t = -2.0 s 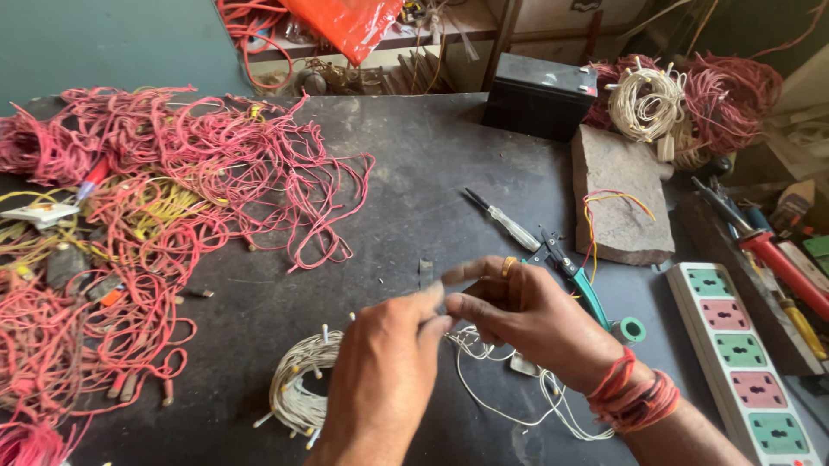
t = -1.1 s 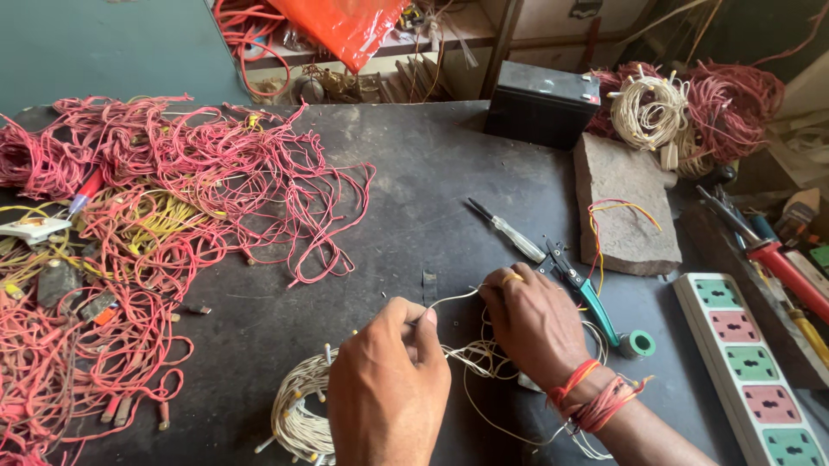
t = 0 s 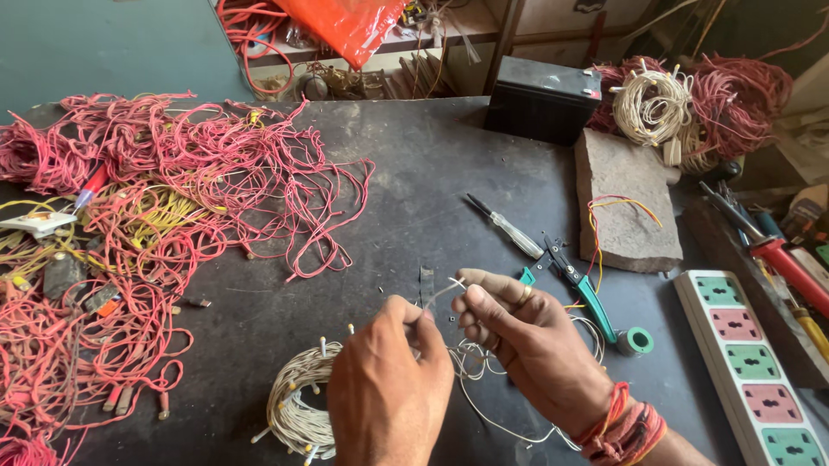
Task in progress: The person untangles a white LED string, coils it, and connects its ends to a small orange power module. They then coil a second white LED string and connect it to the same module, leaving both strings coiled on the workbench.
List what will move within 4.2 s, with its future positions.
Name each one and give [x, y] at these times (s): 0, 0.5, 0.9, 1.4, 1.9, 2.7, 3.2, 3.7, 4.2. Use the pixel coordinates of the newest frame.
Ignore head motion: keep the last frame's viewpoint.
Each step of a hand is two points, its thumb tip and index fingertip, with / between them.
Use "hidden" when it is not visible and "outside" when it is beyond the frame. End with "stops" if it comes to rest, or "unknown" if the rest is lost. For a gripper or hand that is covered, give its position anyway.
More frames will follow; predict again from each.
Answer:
left hand: [429, 314]/[415, 321] [448, 309]/[425, 278] [419, 284]/[417, 275] [439, 313]/[434, 300] [434, 299]/[427, 298] [441, 295]/[439, 287] [447, 293]/[446, 290] [450, 292]/[449, 290] [451, 296]/[445, 300]
right hand: [482, 295]/[461, 281] [481, 296]/[458, 296] [476, 299]/[456, 305] [475, 302]/[451, 299] [475, 300]/[454, 294] [480, 304]/[468, 294] [477, 307]/[463, 299] [475, 306]/[459, 301] [478, 304]/[467, 280]

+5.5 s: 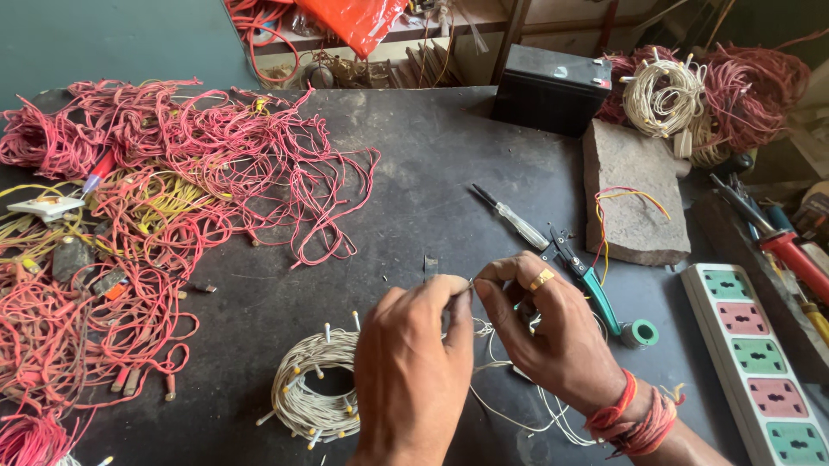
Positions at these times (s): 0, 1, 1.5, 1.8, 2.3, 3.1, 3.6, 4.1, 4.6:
white LED string coil: [319, 384] [316, 385] [319, 385] [319, 385] [319, 385] [324, 383] [318, 385] [316, 385] [393, 378]
left hand: [466, 296]/[458, 294] [462, 299]/[455, 295] [475, 306]/[461, 305] [476, 304]/[463, 304] [469, 298]/[460, 299] [484, 310]/[471, 309] [466, 301]/[457, 297] [456, 293]/[449, 291] [390, 288]/[384, 258]
right hand: [482, 293]/[485, 281] [500, 281]/[477, 262] [486, 299]/[490, 285] [487, 297]/[495, 289] [504, 270]/[492, 294] [490, 290]/[510, 297] [503, 284]/[490, 276] [487, 298]/[469, 283] [489, 291]/[482, 295]

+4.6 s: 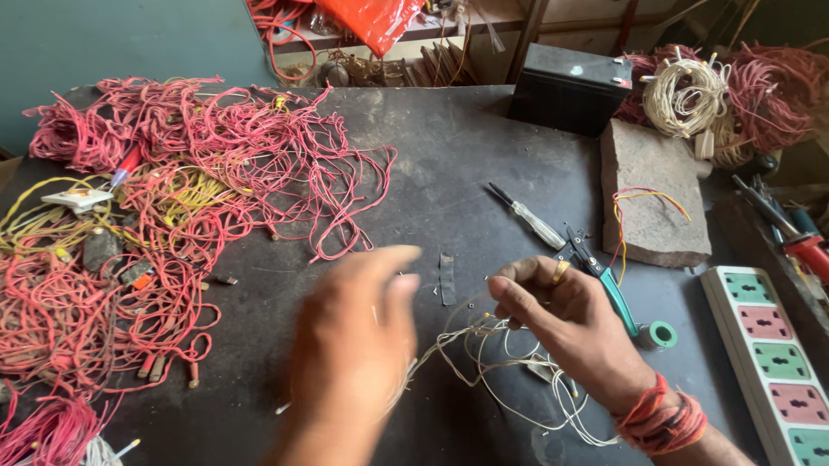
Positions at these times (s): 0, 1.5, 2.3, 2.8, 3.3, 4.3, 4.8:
white LED string coil: [408, 373] [440, 311] [444, 279] [382, 262] [188, 249] [439, 331] [392, 269]
left hand: [408, 283]/[402, 254] [439, 306]/[382, 250] [451, 255]/[458, 277] [288, 214]/[316, 250] [31, 215]/[101, 262] [458, 263]/[455, 347] [322, 211]/[392, 236]
right hand: [505, 289]/[497, 293] [470, 316]/[442, 295] [491, 299]/[461, 310] [434, 384]/[428, 357] [502, 322]/[495, 339] [562, 236]/[524, 264] [475, 383]/[490, 398]

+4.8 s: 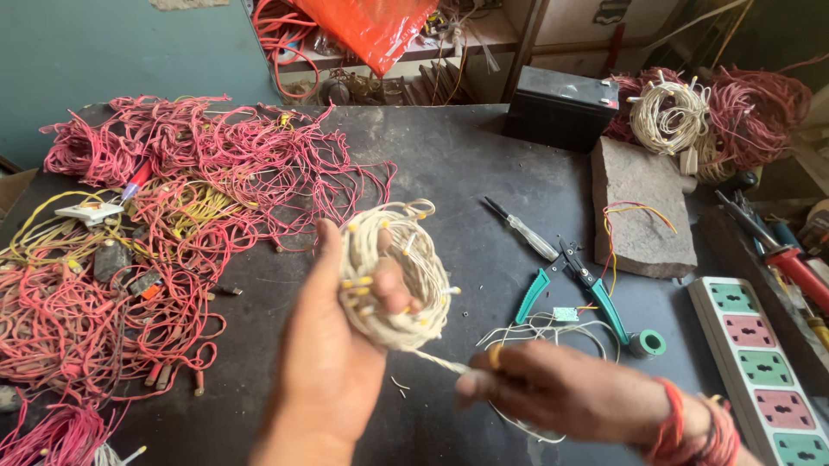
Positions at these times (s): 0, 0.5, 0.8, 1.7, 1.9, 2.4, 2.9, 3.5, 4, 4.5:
white LED string coil: [394, 278] [435, 313] [406, 285] [387, 263] [384, 258] [381, 260] [362, 270] [354, 274] [212, 270] [288, 312]
green-handled wire stripper: [573, 274] [573, 274] [573, 274] [573, 274] [573, 274] [533, 288] [543, 231] [521, 233] stops
small orange power module with red and yellow leads: [565, 313] [565, 313] [565, 313] [519, 327] [506, 331] [489, 337] [410, 348] [381, 381] [439, 303] [465, 338]
left hand: [329, 223]/[395, 247] [459, 290]/[439, 319] [354, 237]/[411, 244] [356, 232]/[389, 234] [335, 228]/[361, 225] [326, 219]/[362, 224] [294, 207]/[354, 236] [264, 208]/[330, 238] [119, 227]/[169, 236] [327, 303]/[287, 314]
right hand: [473, 388]/[488, 404] [498, 304]/[490, 327] [430, 409]/[433, 403] [457, 381]/[450, 302] [528, 295]/[519, 264] [544, 292]/[544, 271] [575, 238]/[563, 233] [491, 334]/[470, 272] [488, 341]/[477, 322] [515, 332]/[511, 305]

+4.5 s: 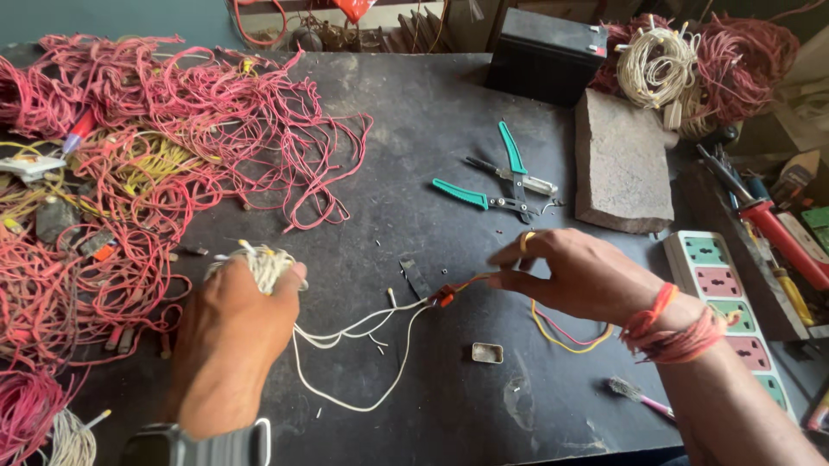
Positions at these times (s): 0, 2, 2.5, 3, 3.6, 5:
white LED string coil: [259, 272] [284, 315] stops
small orange power module with red and yellow leads: [444, 295] [445, 298] [447, 297] [447, 292] [445, 285] [483, 272]
small white plastic case half: hidden hidden [484, 309] [483, 306] [477, 303] [477, 268]
left hand: [300, 262]/[258, 274] [430, 313]/[424, 285] [432, 306]/[428, 280] [433, 307]/[422, 288] [442, 299]/[430, 285] [469, 288]/[456, 254]
right hand: [494, 288]/[491, 261] [588, 454]/[570, 453] [482, 324]/[460, 305] [487, 312]/[475, 295] [481, 311]/[477, 298] [511, 258]/[490, 263]

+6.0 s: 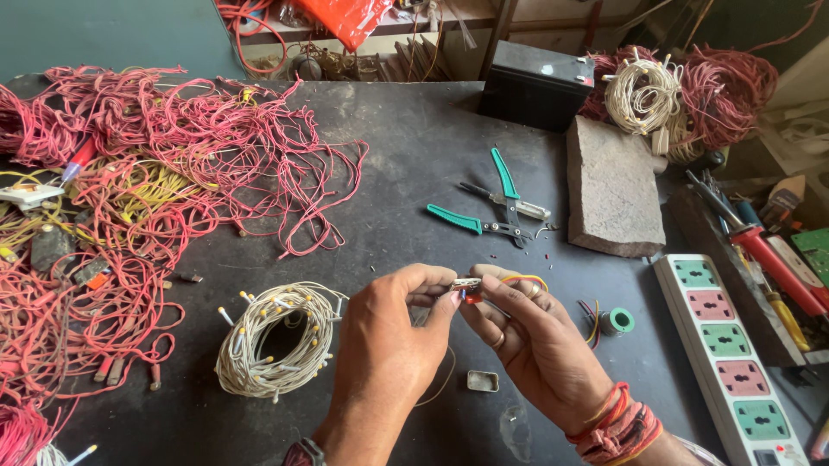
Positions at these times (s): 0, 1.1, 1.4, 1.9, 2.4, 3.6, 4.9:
white LED string coil: [277, 339] [277, 339] [277, 339] [277, 339] [277, 339] [295, 333] [232, 219]
small orange power module with red and yellow leads: [469, 291] [451, 289] [469, 301] [458, 300] [446, 286] [483, 264] [414, 374]
small white plastic case half: [482, 381] [500, 315] [482, 290] [459, 297] [499, 379] [499, 379] hidden
small white plastic case half: [466, 282] [446, 287] [445, 285] [444, 283] [443, 281] [450, 295] [450, 295]
left hand: [456, 293]/[450, 273] [439, 286]/[428, 277] [456, 299]/[445, 293] [451, 294]/[448, 291] [435, 280]/[425, 276] [286, 327]/[229, 283] [232, 209]/[221, 183]
right hand: [501, 280]/[480, 272] [492, 337]/[498, 316] [494, 302]/[490, 277] [477, 319]/[469, 292] [481, 346]/[491, 323] [514, 279]/[508, 268] [445, 382]/[439, 379]

